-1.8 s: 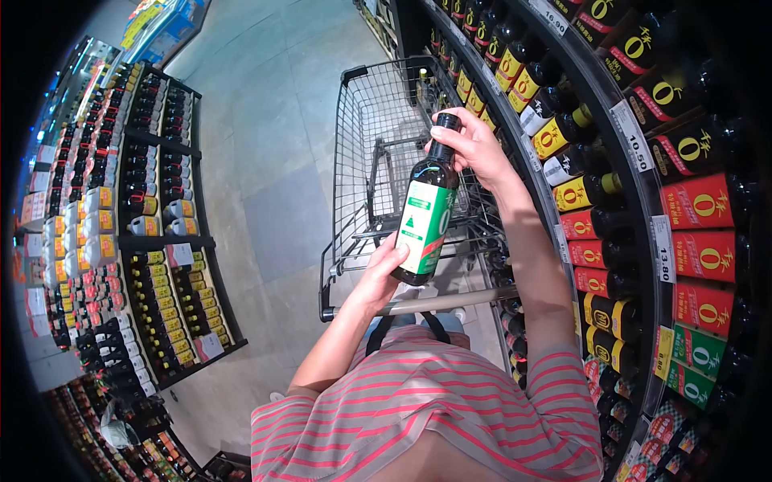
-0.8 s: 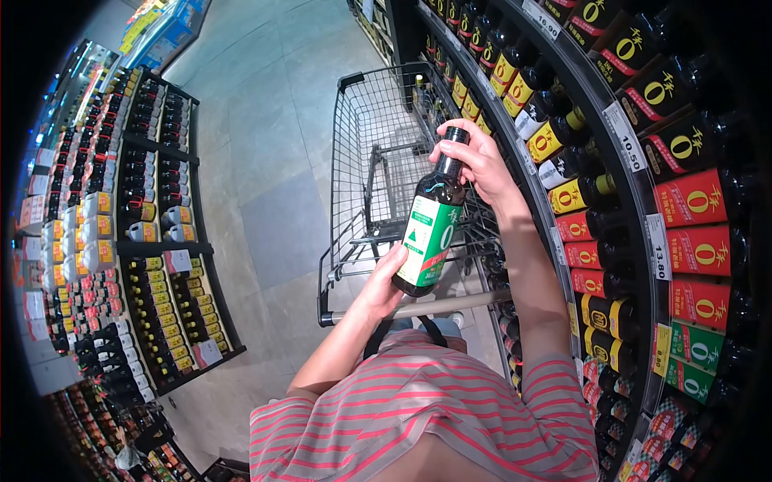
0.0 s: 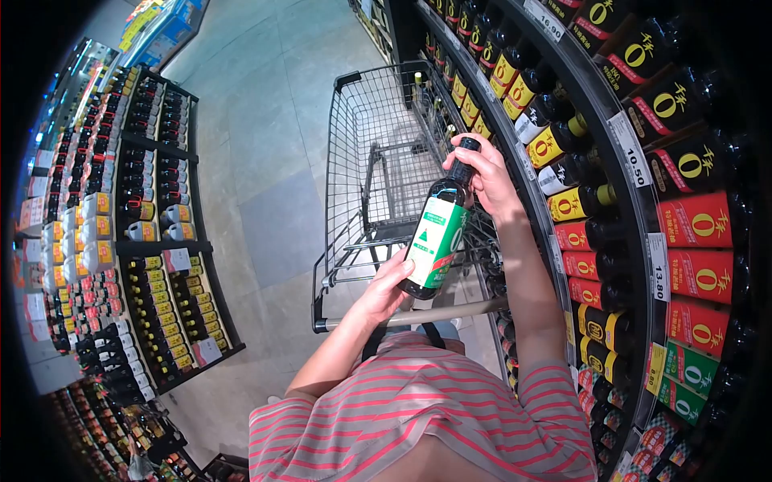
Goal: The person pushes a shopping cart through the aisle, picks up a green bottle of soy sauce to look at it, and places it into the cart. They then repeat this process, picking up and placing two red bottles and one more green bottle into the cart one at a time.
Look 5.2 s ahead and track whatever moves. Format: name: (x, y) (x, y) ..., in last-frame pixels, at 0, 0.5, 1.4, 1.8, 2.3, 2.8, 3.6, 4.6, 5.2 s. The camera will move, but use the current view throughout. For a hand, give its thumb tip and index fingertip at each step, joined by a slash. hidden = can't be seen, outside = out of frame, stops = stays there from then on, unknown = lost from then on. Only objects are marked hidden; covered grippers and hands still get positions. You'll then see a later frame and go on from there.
green-label soy sauce bottle: (439, 229) (454, 218) (429, 215) (422, 162) (440, 189) (442, 200) (460, 215) hidden hidden
left hand: (410, 262)/(425, 247) (419, 245)/(442, 239) (391, 231)/(414, 232) (362, 222)/(364, 206) (352, 246)/(355, 235) (355, 250)/(357, 237) (386, 263)/(390, 248) (578, 428)/(588, 425) (508, 390)/(514, 380)
right hand: (460, 149)/(455, 141) (468, 144)/(464, 136) (449, 144)/(451, 134) (431, 158)/(438, 144) (446, 193)/(447, 180) (453, 208)/(453, 196) (498, 263)/(502, 243) (593, 456)/(603, 444) (546, 464)/(559, 452)

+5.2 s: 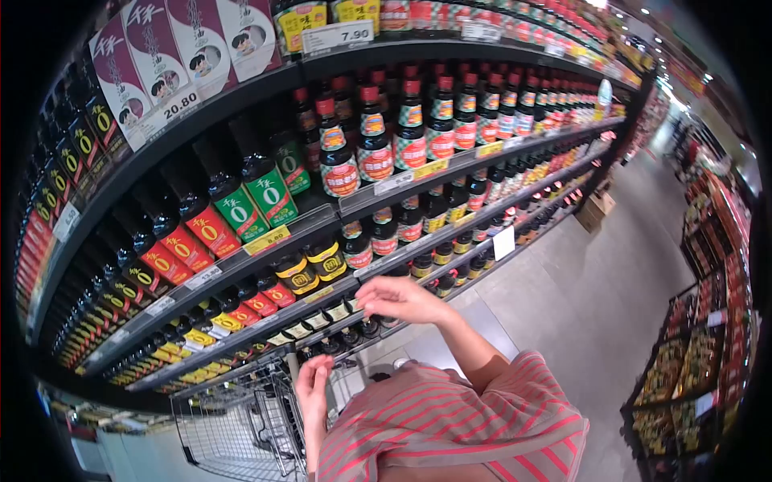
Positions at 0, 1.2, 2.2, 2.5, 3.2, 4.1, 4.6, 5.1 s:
green-label soy sauce bottle: (265, 183) (265, 183) (265, 183) (265, 183) (269, 177) (351, 222) (306, 280) (282, 324)
left hand: (322, 365)/(323, 357) (403, 411)/(404, 402) (331, 392)/(330, 377) (311, 374)/(307, 353) (317, 240)/(280, 206) (365, 275)/(310, 229) (348, 314)/(308, 301) (330, 349)/(287, 341)
right hand: (369, 307)/(358, 297) (453, 402)/(446, 393) (354, 364)/(348, 356) (308, 257)/(305, 246) (245, 156)/(258, 133) (366, 199)/(345, 156) (265, 255)/(255, 243) (238, 302)/(226, 295)

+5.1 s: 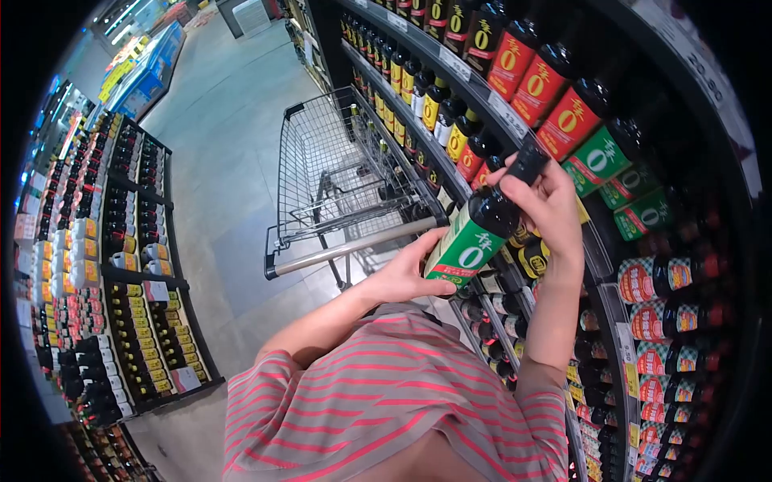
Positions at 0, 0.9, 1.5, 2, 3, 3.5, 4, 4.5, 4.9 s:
green-label soy sauce bottle: (480, 229) (320, 124) (351, 186) (359, 194) (335, 167) hidden hidden hidden hidden
left hand: (455, 291)/(458, 233) (304, 211)/(302, 203) (294, 226)/(290, 218) (295, 223)/(291, 217) (292, 225)/(291, 220) (361, 231)/(362, 222) (513, 279)/(524, 270) (563, 219)/(590, 170) (559, 209)/(583, 160)
right hand: (506, 178)/(510, 158) (322, 114)/(328, 100) (354, 185)/(350, 178) (364, 197)/(363, 186) (354, 160)/(358, 155) (436, 224)/(437, 211) (550, 295)/(555, 275) (655, 213)/(668, 195) (632, 114)/(658, 111)

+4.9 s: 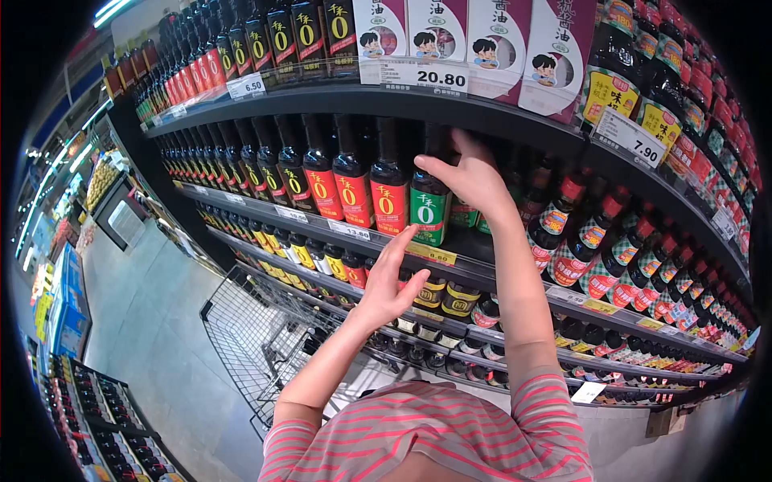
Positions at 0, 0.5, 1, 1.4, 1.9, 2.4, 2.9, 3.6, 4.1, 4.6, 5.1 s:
green-label soy sauce bottle: (431, 199) (469, 210) (501, 231) (475, 273) (472, 283) (463, 286) (461, 286) (457, 304) (453, 317) (451, 313) (444, 309)
left hand: (423, 274)/(412, 227) (446, 250)/(437, 195) (470, 269)/(476, 200) (461, 342)/(448, 268) (459, 350)/(446, 277) (449, 358)/(435, 282) (446, 359)/(432, 283) (439, 369)/(425, 300) (430, 382)/(419, 311) (421, 379)/(417, 307) (431, 376)/(413, 305)
right hand: (419, 159)/(443, 127) (490, 197)/(497, 182) (529, 247)/(551, 203) (497, 219)/(492, 202) (487, 226)/(481, 212) (478, 234)/(472, 215) (474, 235)/(467, 218) (467, 258)/(466, 239) (464, 274)/(460, 251) (463, 262)/(459, 246) (451, 260)/(447, 242)

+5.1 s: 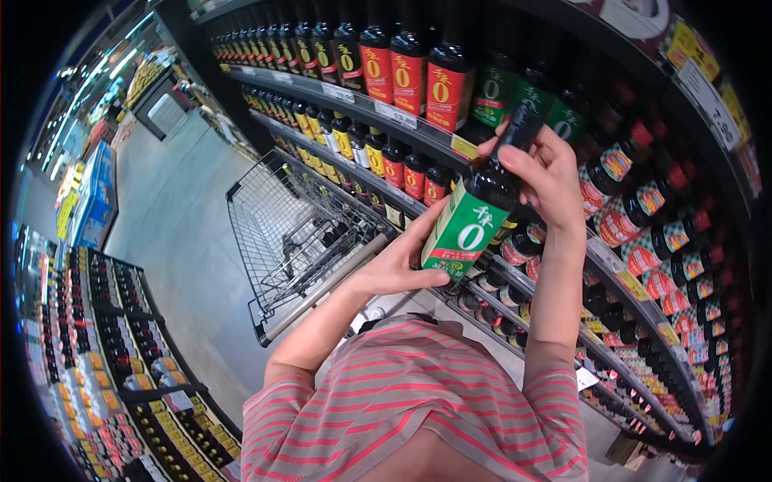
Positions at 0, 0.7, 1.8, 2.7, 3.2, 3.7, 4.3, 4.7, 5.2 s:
green-label soy sauce bottle: (480, 210) (305, 211) (301, 248) (280, 234) hidden hidden hidden hidden hidden
left hand: (444, 284)/(446, 201) (305, 251)/(279, 210) (258, 274)/(249, 264) (255, 274)/(245, 264) (328, 244)/(325, 228) (461, 236)/(468, 217) (428, 193)/(436, 175) (399, 199)/(405, 184) (398, 193)/(405, 178)
right hand: (502, 149)/(501, 134) (300, 194)/(292, 171) (304, 248)/(300, 240) (292, 208)/(295, 204) (384, 216)/(378, 209) (512, 242)/(511, 228) (517, 219)/(515, 210) (530, 187)/(529, 176) (542, 77)/(554, 64)

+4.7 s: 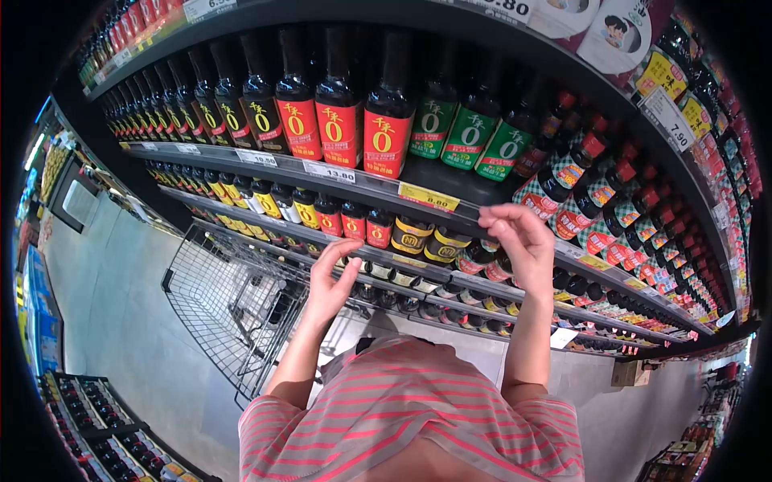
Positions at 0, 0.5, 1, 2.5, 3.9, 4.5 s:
green-label soy sauce bottle: (509, 142) (509, 142) (494, 155) (511, 152) (513, 164) (507, 144)
left hand: (357, 262)/(359, 245) (355, 256)/(357, 239) (350, 251)/(353, 233) (414, 216)/(421, 193) (445, 229)/(455, 203) (428, 238)/(440, 212)
right hand: (496, 224)/(492, 212) (495, 109)/(504, 90) (487, 105)/(491, 90) (529, 109)/(556, 91) (522, 167)/(543, 142) (520, 90)/(546, 83)

